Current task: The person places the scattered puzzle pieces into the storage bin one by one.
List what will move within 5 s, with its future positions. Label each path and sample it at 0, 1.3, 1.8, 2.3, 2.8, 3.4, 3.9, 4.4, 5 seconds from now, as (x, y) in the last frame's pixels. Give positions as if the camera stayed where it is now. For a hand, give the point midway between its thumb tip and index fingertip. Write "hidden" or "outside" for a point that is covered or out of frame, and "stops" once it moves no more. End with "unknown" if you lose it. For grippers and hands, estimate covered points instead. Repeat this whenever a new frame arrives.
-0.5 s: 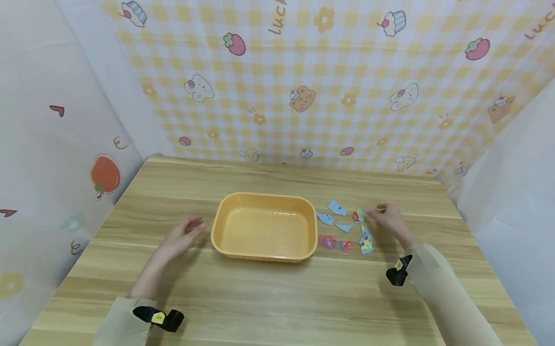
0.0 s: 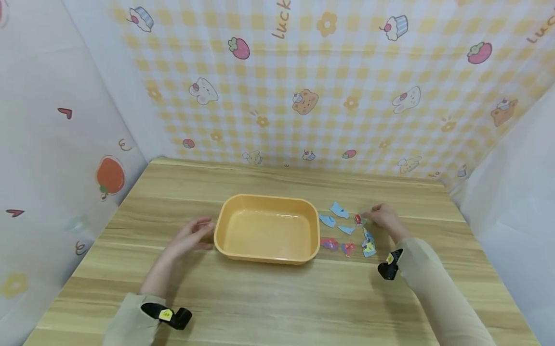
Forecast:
green and red puzzle piece: (361, 219) (362, 216) (365, 213) (362, 207) (350, 204) (336, 206) (323, 206) (312, 207) (300, 216)
right hand: (367, 213) (358, 220) (365, 214) (360, 206) (350, 203) (337, 206) (323, 205) (311, 207) (299, 218)

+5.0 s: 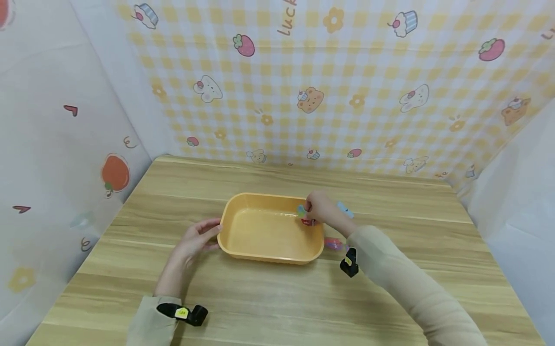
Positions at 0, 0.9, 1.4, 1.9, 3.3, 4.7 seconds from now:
right hand: (303, 218) (303, 222) (295, 222) (291, 208) (343, 205) (343, 206)

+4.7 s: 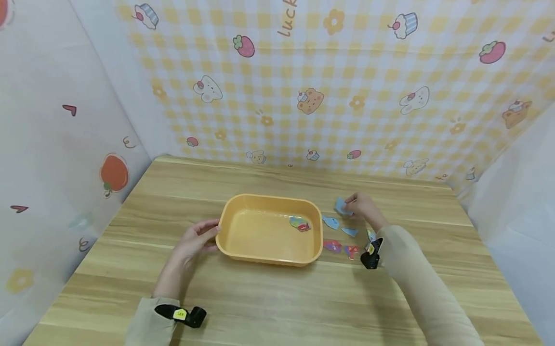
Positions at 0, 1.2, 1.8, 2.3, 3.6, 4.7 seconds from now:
wide light blue puzzle piece: (343, 208) (320, 198) (301, 203) (283, 213) (275, 220) (277, 222)
right hand: (342, 207) (319, 199) (301, 205) (284, 212) (275, 215) (322, 204)

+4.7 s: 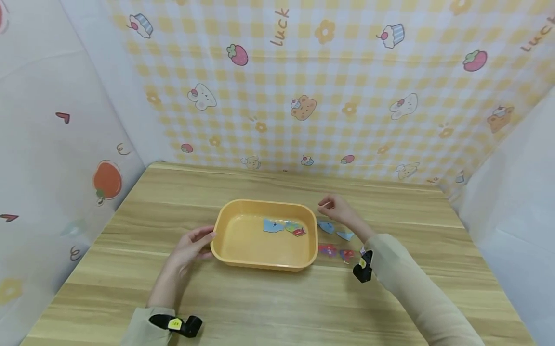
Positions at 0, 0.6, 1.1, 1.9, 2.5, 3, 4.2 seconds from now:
tapered light blue puzzle piece: (326, 227) (324, 225) (324, 227) (324, 221) (323, 214) (321, 208) (295, 197)
right hand: (317, 208) (323, 228) (322, 232) (322, 226) (321, 218) (319, 210) (292, 200)

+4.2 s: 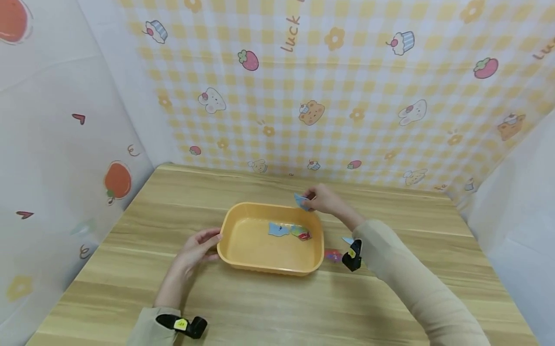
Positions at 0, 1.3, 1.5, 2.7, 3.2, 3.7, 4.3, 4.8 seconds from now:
tapered light blue puzzle piece: (302, 201) (261, 222) (259, 223) stops
right hand: (299, 204) (260, 220) (259, 221) (253, 224) (261, 218) (283, 212) (305, 211) (330, 212)

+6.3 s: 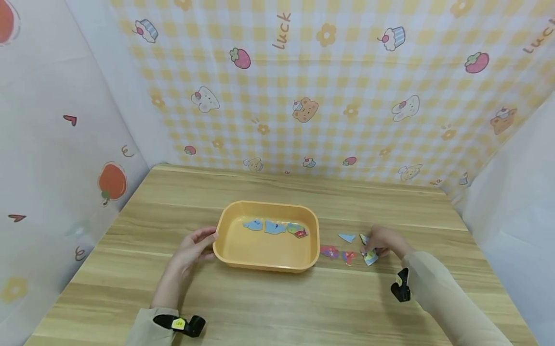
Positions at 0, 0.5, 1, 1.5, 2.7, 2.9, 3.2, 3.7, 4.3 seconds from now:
long blue and yellow puzzle piece: (369, 251) (371, 240) (365, 227) (345, 218) (296, 214) (289, 213) (276, 213) (257, 220) (247, 235)
right hand: (365, 251) (365, 237) (357, 224) (335, 213) (290, 209) (284, 209) (271, 209) (256, 218) (245, 232)

